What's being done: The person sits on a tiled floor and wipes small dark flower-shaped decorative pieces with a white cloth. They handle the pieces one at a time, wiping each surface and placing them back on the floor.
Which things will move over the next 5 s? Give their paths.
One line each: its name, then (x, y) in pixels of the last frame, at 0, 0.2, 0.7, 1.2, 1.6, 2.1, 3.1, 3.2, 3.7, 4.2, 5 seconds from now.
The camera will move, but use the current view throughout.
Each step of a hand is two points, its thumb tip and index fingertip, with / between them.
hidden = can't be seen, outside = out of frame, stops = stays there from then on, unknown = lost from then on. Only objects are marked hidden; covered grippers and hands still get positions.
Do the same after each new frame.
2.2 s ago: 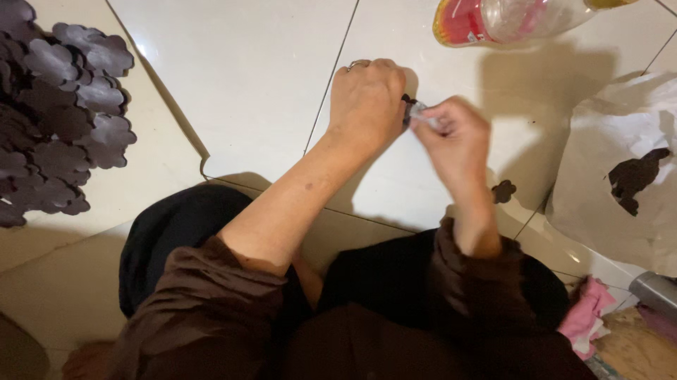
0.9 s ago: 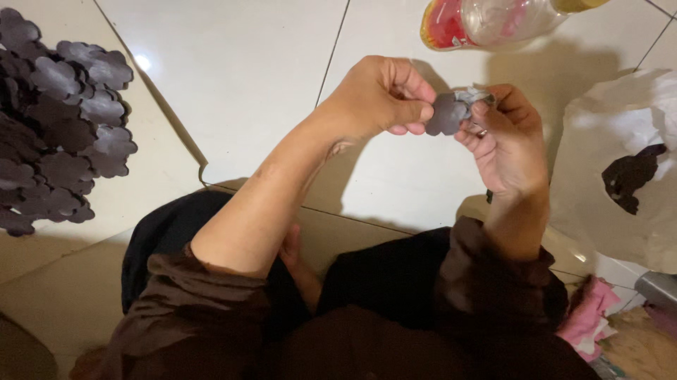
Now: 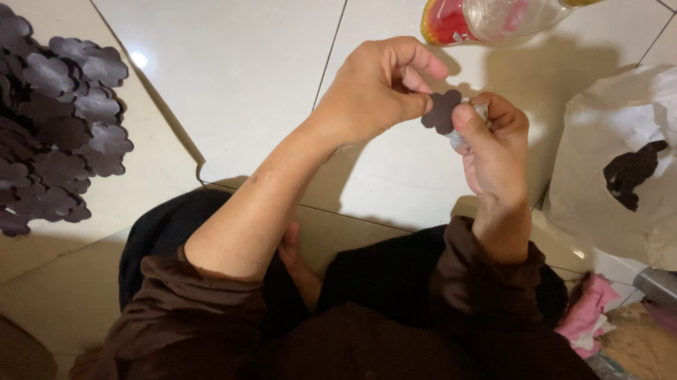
small white cloth: (465, 129) (461, 117) (488, 103) (476, 90) (473, 86) (473, 94) (497, 59) (513, 61) (620, 115) (565, 101) (659, 141)
dark flower-shaped piece: (442, 112) (457, 94) (456, 98) (440, 101) (441, 104) (439, 104) (322, 4) outside hidden hidden hidden
dark flower-shaped piece: (498, 189) (498, 189) (498, 189) (498, 189) (498, 189) (498, 189) (498, 189) (498, 189) (498, 189) (486, 165) (665, 153)
left hand: (430, 103)/(441, 76) (434, 88)/(443, 74) (435, 85)/(447, 73) (428, 90)/(451, 77) (420, 95)/(456, 63) (428, 100)/(458, 58) outside outside (81, 9)/outside (470, 138)/(479, 120) (593, 116)/(585, 103)
right hand: (465, 108)/(464, 117) (488, 90)/(470, 100) (470, 106)/(478, 100) (499, 86)/(488, 82) (481, 97)/(475, 77) (464, 104)/(468, 84) (493, 65)/(497, 50) (513, 63)/(514, 52) (641, 109)/(634, 104) (586, 85)/(583, 77) (662, 149)/(652, 132)

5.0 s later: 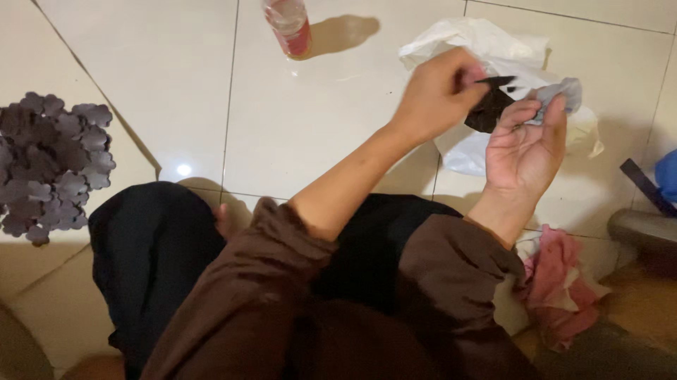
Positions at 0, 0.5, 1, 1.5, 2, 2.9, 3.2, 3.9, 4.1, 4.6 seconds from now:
small white cloth: (557, 97) (525, 98) (511, 92) (538, 100) (608, 118) (596, 104) (583, 86) (383, 111) (372, 118) (383, 123)
white plastic bag: (499, 90) (499, 90) (484, 103) (475, 102) (517, 110) (498, 111) stops
bunch of dark flower-shaped pieces: hidden hidden hidden hidden hidden hidden (459, 85) (299, 136) (286, 133) (296, 129)
left hand: (477, 90)/(467, 83) (503, 98)/(497, 89) (490, 101)/(484, 96) (476, 96)/(471, 92) (523, 82)/(537, 69) (499, 89)/(509, 75) (461, 107)/(458, 85) (332, 147)/(330, 126) (321, 142)/(323, 118) (363, 170)/(358, 137)
right hand: (563, 102)/(549, 93) (531, 104)/(522, 98) (517, 98)/(507, 91) (549, 104)/(539, 95) (609, 128)/(597, 128) (598, 113)/(586, 109) (590, 92)/(575, 96) (370, 115)/(372, 107) (369, 118)/(368, 115) (377, 122)/(379, 116)

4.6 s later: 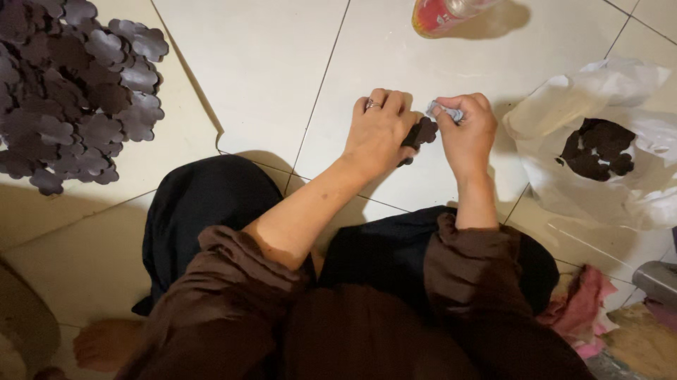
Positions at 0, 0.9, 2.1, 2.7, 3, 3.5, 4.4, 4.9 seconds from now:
small white cloth: (443, 111) (431, 125) (439, 118) (428, 109) (431, 112) (432, 112) (426, 116) (425, 111)
bunch of dark flower-shaped pieces: (417, 135) (395, 133) (410, 153) stops
dark flower-shaped piece: hidden (382, 117) (382, 127) (413, 120) stops
left hand: (411, 158)/(417, 122) (368, 131)/(378, 99) (375, 124)/(377, 110) (384, 161)/(406, 122) (389, 163)/(409, 119) (391, 166)/(410, 121) (390, 167)/(407, 123) (397, 165)/(407, 118)
right hand: (436, 107)/(442, 102) (425, 127)/(427, 121) (432, 121)/(436, 108) (425, 113)/(430, 108) (427, 116)/(434, 116) (426, 117)/(433, 120) (427, 112)/(431, 112) (422, 113)/(426, 111)

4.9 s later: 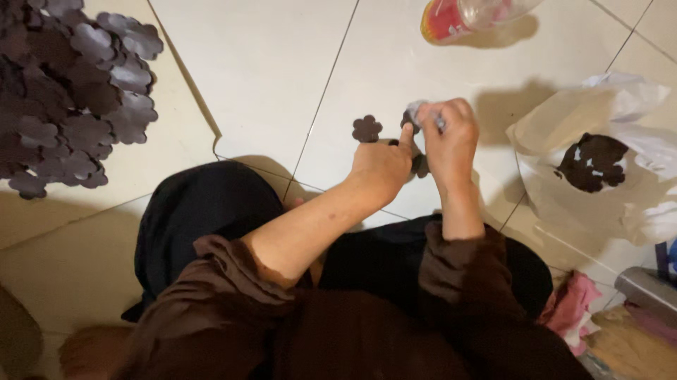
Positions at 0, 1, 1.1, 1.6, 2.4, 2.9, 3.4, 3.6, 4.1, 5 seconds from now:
small white cloth: (423, 113) (407, 113) (402, 119) (399, 116) (399, 111) (394, 121) (396, 111) (397, 119) (407, 115) (412, 111)
left hand: (393, 166)/(405, 119) (376, 174)/(392, 130) (377, 174)/(389, 134) (376, 176)/(389, 132) (378, 177)/(392, 130) (378, 179)/(389, 132) (378, 180)/(388, 137) (378, 179)/(388, 133) (377, 178)/(393, 131) (374, 171)/(390, 127)
right hand: (420, 115)/(424, 113) (401, 115)/(409, 118) (396, 120)/(403, 122) (391, 121)/(402, 124) (395, 115)/(405, 119) (390, 123)/(402, 125) (393, 114)/(405, 118) (396, 120)/(404, 124) (405, 114)/(415, 122) (411, 113)/(420, 123)

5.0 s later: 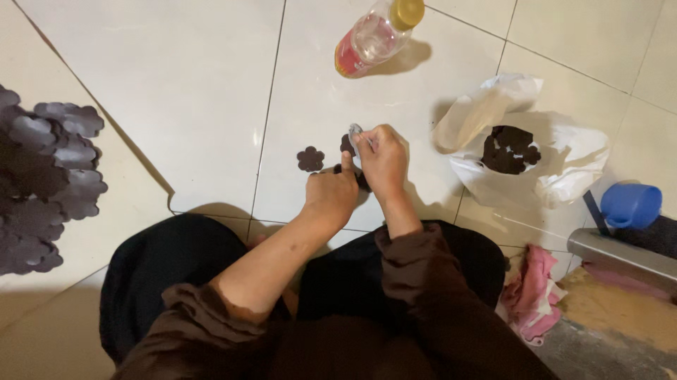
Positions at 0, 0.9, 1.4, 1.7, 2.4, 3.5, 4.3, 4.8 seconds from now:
small white cloth: (357, 135) (362, 146) (367, 142) (391, 120) (372, 121) (363, 183) (358, 177) (359, 175)
left hand: (337, 197)/(342, 154) (347, 184)/(347, 144) (356, 179)/(353, 141) (357, 181)/(356, 139) (353, 166)/(351, 133) (359, 171)/(356, 168) (363, 175)/(350, 174) (355, 175)/(350, 170)
right hand: (356, 137)/(366, 144) (359, 142)/(370, 149) (363, 139)/(370, 148) (382, 109)/(389, 119) (364, 107)/(375, 117) (354, 181)/(349, 163) (353, 173)/(355, 160) (356, 178)/(348, 161)

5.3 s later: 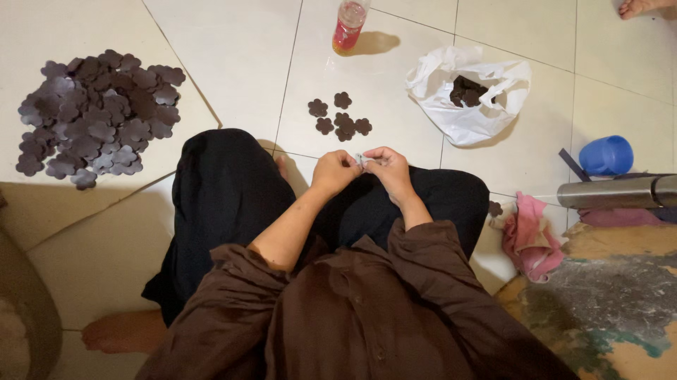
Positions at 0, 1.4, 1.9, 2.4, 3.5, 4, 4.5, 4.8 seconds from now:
small white cloth: (362, 160) (358, 137) (359, 130) (360, 114) (362, 135) (365, 145) (366, 136) (370, 144)
left hand: (365, 167)/(355, 167) (360, 140)/(353, 148) (359, 133)/(352, 131) (352, 134)/(360, 118) (350, 163)/(352, 137) (353, 167)/(351, 136) (361, 167)/(353, 136) (359, 166)/(354, 137)
right hand: (358, 155)/(356, 145) (357, 134)/(354, 130) (363, 126)/(359, 117) (360, 125)/(359, 108) (362, 136)/(366, 136) (366, 144)/(371, 144) (366, 138)/(370, 138) (372, 146)/(376, 144)

